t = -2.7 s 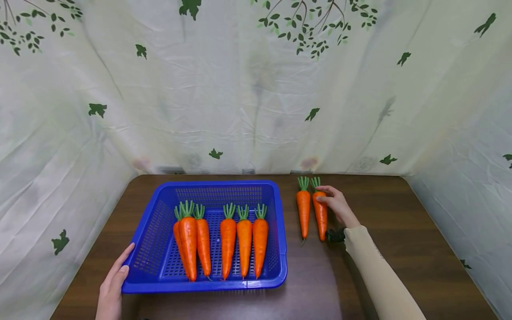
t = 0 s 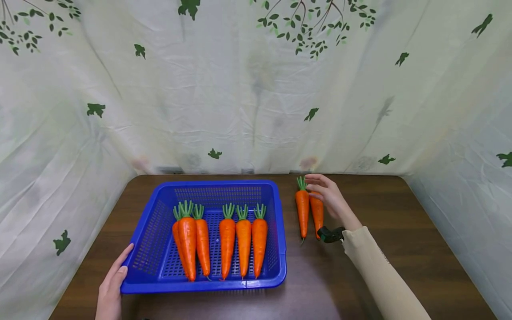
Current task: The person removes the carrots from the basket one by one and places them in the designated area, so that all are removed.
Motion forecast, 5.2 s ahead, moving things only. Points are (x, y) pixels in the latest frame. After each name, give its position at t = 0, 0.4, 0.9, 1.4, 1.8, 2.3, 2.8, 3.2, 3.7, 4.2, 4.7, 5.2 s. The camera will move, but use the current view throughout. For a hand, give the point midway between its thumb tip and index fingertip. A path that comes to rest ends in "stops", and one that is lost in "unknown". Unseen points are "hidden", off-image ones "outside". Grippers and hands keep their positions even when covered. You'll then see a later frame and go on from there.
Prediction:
right hand: (300, 180) (287, 180) (274, 182) (262, 186) (250, 192) (235, 201) (224, 207) (221, 211) (216, 219) (215, 224) (209, 229) (204, 229)

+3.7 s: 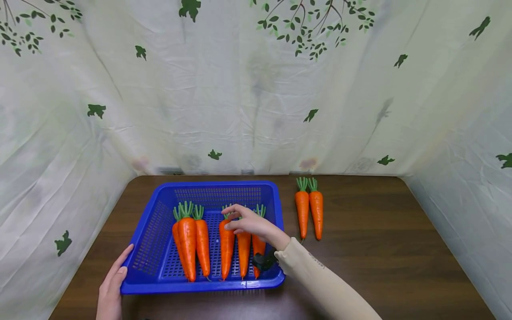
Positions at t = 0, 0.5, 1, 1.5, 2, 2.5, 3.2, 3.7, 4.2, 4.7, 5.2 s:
orange carrot with green top: (226, 244) (226, 244) (224, 244) (220, 244) (219, 243) (218, 244) (218, 239) (220, 238) (225, 235) (230, 233) (241, 228)
right hand: (216, 220) (215, 224) (209, 229) (203, 229) (199, 231) (200, 231) (202, 224) (203, 222) (208, 217) (215, 214) (225, 208)

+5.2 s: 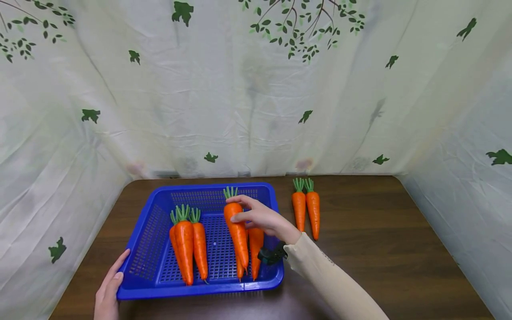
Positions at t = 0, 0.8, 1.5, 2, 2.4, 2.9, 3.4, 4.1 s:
orange carrot with green top: (238, 230) (256, 225) (269, 217) (280, 214) (287, 214) (294, 212) (299, 212) (308, 211)
right hand: (221, 211) (241, 203) (255, 197) (266, 193) (274, 192) (282, 191) (287, 190) (295, 190)

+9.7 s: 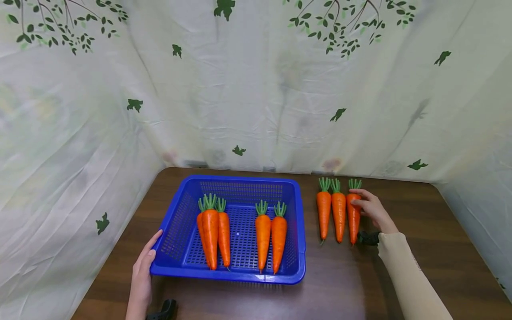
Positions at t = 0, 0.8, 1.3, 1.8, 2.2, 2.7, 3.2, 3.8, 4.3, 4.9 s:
right hand: (342, 195) (343, 195) (343, 195) (348, 192) (352, 189) (347, 187) (338, 184) (324, 183) (313, 184) (301, 186)

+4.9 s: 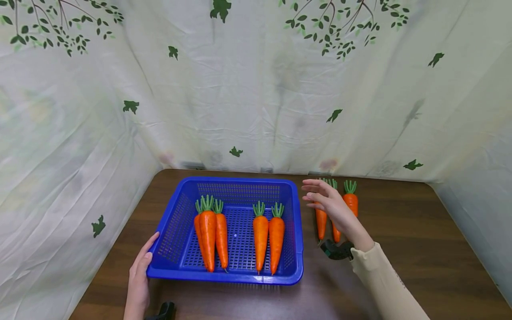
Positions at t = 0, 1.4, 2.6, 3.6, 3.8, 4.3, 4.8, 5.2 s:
right hand: (298, 187) (271, 198) (252, 213) (249, 210) (248, 211) (243, 215) (239, 220) (238, 223)

